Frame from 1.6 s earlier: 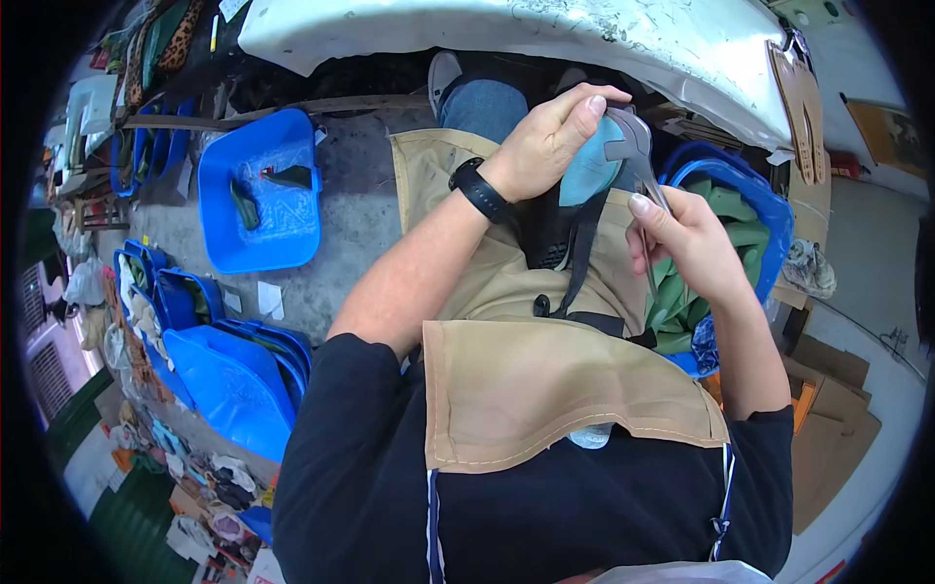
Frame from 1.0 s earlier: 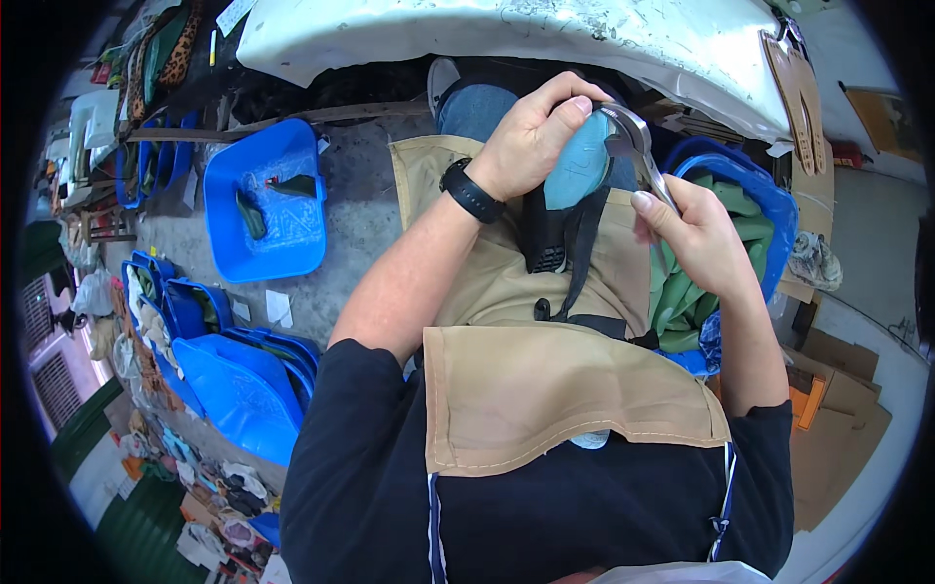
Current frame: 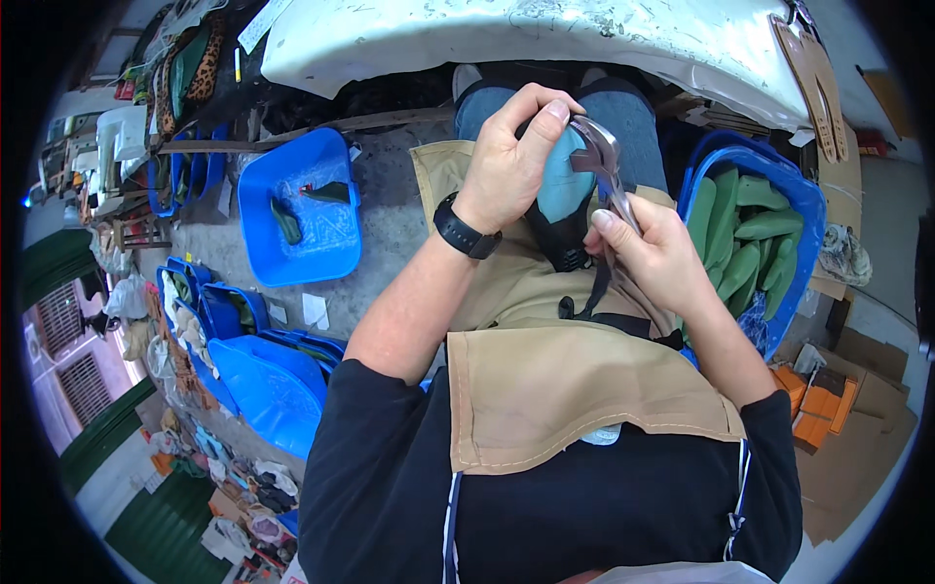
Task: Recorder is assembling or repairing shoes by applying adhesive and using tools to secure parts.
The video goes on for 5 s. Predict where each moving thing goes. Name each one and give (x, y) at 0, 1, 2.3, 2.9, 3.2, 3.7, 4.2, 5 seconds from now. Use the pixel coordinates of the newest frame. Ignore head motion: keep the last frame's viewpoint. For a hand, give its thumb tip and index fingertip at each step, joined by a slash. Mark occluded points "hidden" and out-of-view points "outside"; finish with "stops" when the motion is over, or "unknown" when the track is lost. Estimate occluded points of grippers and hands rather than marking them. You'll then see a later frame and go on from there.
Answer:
black shoe with light blue insole on a green last: (562, 190) (539, 180) (550, 61) outside outside outside outside outside
metal lasting pliers: (611, 187) (581, 189) (650, 134) (617, 25) (610, 26) (627, 26) outside outside
left hand: (564, 109)/(579, 116) (544, 110)/(551, 123) (447, 10)/(473, 22) outside outside (581, 9)/outside (567, 17)/outside (561, 8)/outside
right hand: (599, 219)/(601, 240) (571, 214)/(573, 242) (636, 188)/(635, 216) (626, 66)/(641, 91) (627, 68)/(640, 92) (638, 63)/(657, 82) outside/(611, 39) outside/(632, 38)

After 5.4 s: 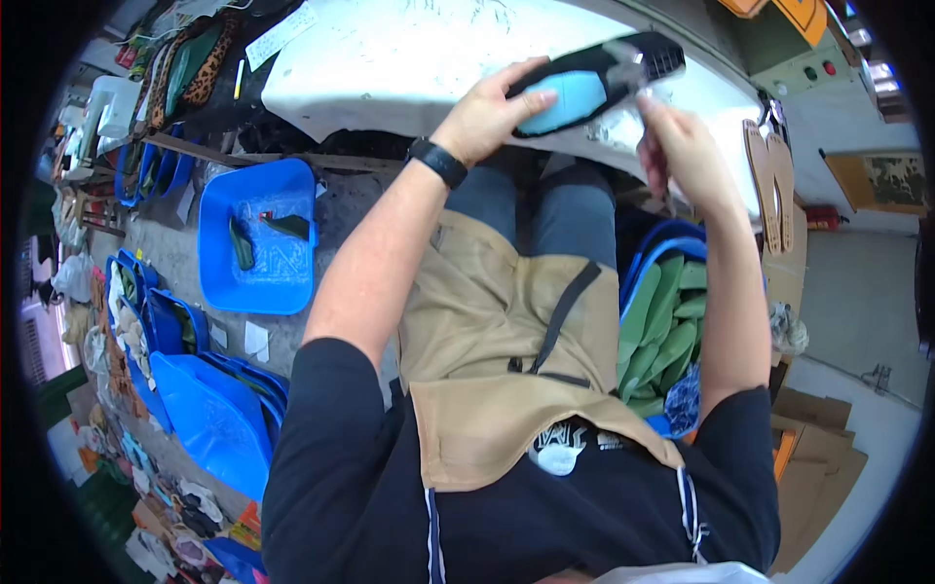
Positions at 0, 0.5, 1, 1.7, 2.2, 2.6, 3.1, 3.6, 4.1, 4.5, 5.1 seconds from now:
black shoe with light blue insole on a green last: (596, 85) (595, 70) (585, 84) (585, 84) (585, 84) (590, 114) (558, 264) (558, 352) (545, 271) (534, 251) (536, 255)
metal lasting pliers: (637, 85) (667, 92) (685, 99) stops
left hand: (555, 109)/(545, 66) (572, 113)/(536, 66) (380, 276)/(381, 270) (365, 275)/(372, 276) (344, 178)/(357, 176) (562, 155)/(546, 109) (543, 270)/(542, 187) (581, 388)/(589, 300) (548, 214)/(567, 213) (524, 167)/(552, 178) (558, 230)/(542, 161)
right hand: (641, 114)/(644, 157) (663, 96)/(682, 106) (683, 109)/(695, 128) (690, 113)/(700, 130) (686, 111)/(695, 126) (713, 112)/(694, 113) (583, 211)/(552, 197) (551, 349)/(527, 297) (585, 226)/(571, 198) (563, 237)/(569, 209) (579, 222)/(583, 212)

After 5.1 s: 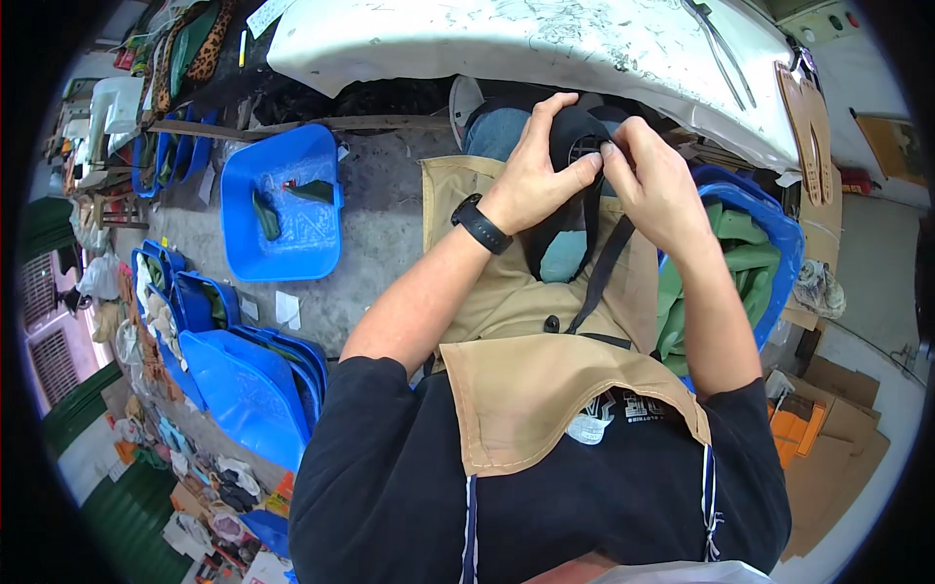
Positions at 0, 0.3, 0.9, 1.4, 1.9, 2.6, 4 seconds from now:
metal lasting pliers: (719, 51) (719, 51) (719, 51) (709, 33) (679, 115) (635, 189) (621, 179)
left hand: (591, 167)/(570, 97) (596, 180)/(576, 106) (597, 183)/(585, 108) (598, 168)/(583, 108) (597, 146)/(596, 102) (593, 162)/(600, 109) (602, 127)/(595, 126)
right hand: (613, 159)/(617, 149) (624, 172)/(638, 169) (621, 187)/(624, 175) (712, 57)/(737, 56) (677, 150)/(675, 141) (634, 225)/(636, 250) (621, 220)/(630, 232)

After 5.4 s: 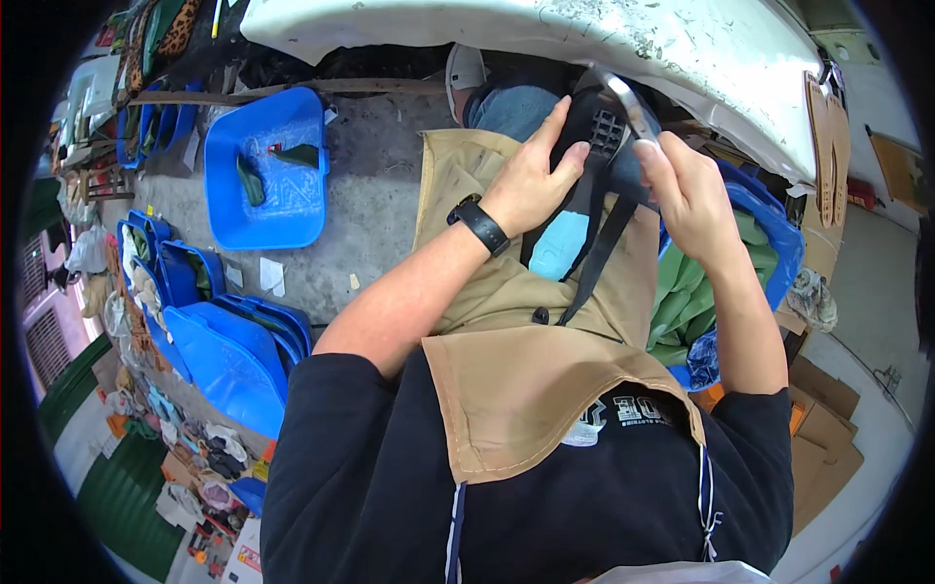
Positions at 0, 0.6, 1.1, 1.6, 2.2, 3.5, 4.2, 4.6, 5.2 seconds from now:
black shoe with light blue insole on a green last: (577, 187) (531, 112) (513, 161) (511, 168) (512, 165) (502, 173) (578, 92) (606, 93) (605, 101)
metal lasting pliers: (633, 114) (702, 158) (558, 191) (548, 196) (531, 188) (608, 155) (734, 104) (731, 21) (633, 41)
left hand: (576, 159)/(556, 107) (555, 100)/(521, 30) (489, 144)/(496, 117) (488, 153)/(493, 129) (483, 144)/(480, 125) (447, 131)/(458, 119) (600, 103)/(564, 62) (629, 98)/(606, 66) (636, 105)/(611, 73)
right hand: (634, 152)/(649, 181) (677, 183)/(676, 212) (564, 232)/(577, 250) (541, 242)/(551, 257) (543, 234)/(565, 250) (618, 177)/(597, 211) (716, 148)/(700, 150) (717, 77)/(706, 7) (683, 84)/(656, 20)

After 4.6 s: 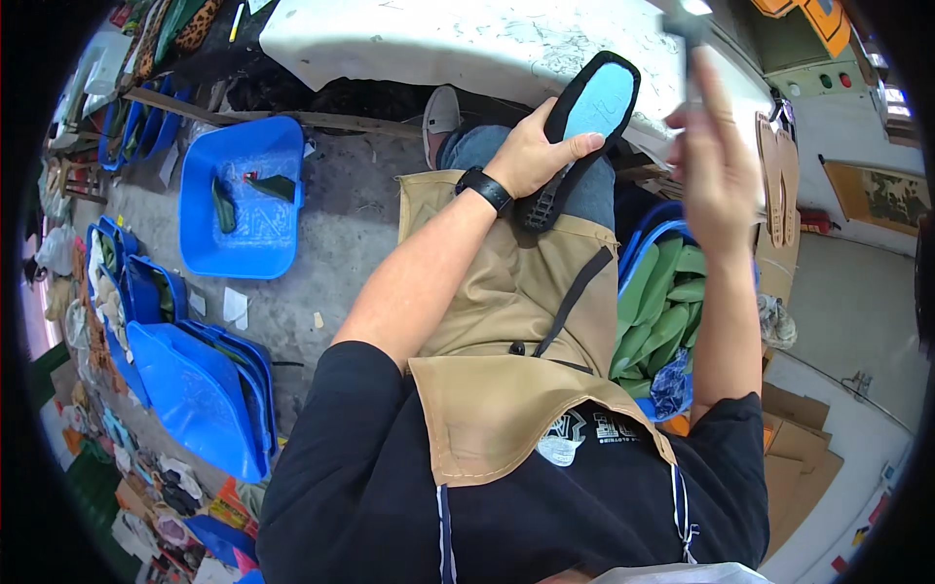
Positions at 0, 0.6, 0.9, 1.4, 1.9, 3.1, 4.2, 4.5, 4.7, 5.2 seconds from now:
black shoe with light blue insole on a green last: (579, 139) (577, 146) (578, 156) (574, 150) (572, 145) (570, 26) (563, 29) (558, 27) (565, 26) (571, 26)
metal lasting pliers: (690, 73) (609, 93) (611, 106) (645, 85) (647, 108) (730, 124) (698, 79) (715, 86) (647, 70) (685, 108)
left hand: (599, 143)/(578, 115) (604, 149)/(582, 122) (599, 152)/(578, 122) (599, 147)/(580, 118) (595, 146)/(575, 122) (545, 6)/outside (545, 24)/(540, 16) (542, 19)/(537, 12) stops
right hand: (675, 120)/(670, 63) (648, 127)/(628, 75) (626, 154)/(614, 116) (661, 109)/(653, 76) (685, 134)/(682, 103) (743, 156)/(747, 103) (717, 103)/(707, 73) (734, 111)/(736, 68) (659, 126)/(658, 78) (686, 138)/(696, 97)

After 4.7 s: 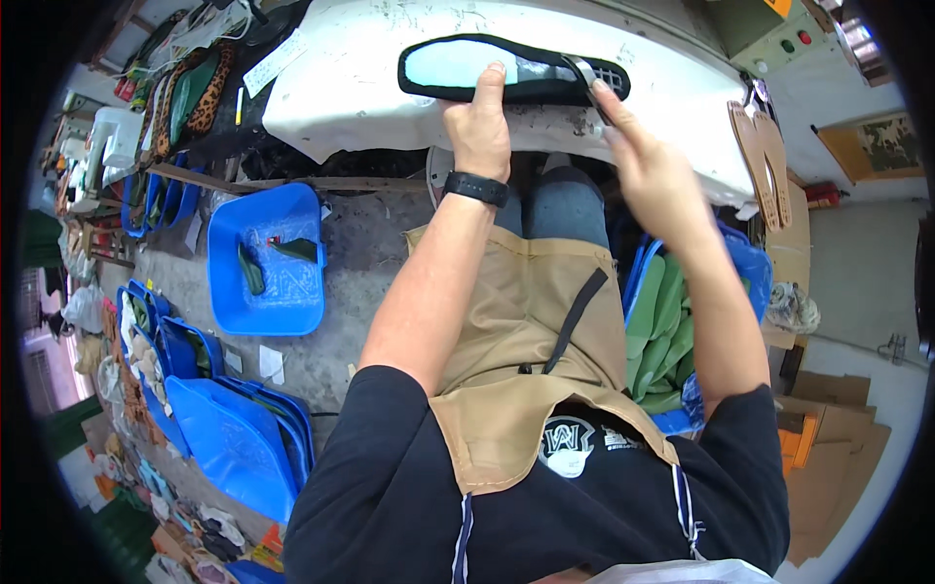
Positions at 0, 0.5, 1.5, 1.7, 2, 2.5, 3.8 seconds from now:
black shoe with light blue insole on a green last: (514, 72) (518, 71) (568, 245) (543, 258) (543, 250) (548, 257) (537, 253)
metal lasting pliers: (596, 93) (639, 120) (660, 109) stops
left hand: (493, 70)/(490, 61) (492, 67)/(484, 62) (514, 227)/(506, 182) (546, 242)/(507, 181) (548, 259)/(529, 211) (552, 265)/(535, 217) (554, 246)/(544, 180)
right hand: (616, 144)/(608, 98) (644, 149)/(646, 107) (581, 199)/(574, 153) (540, 226)/(541, 176) (547, 229)/(550, 183) (549, 240)/(553, 190) (555, 237)/(537, 204)

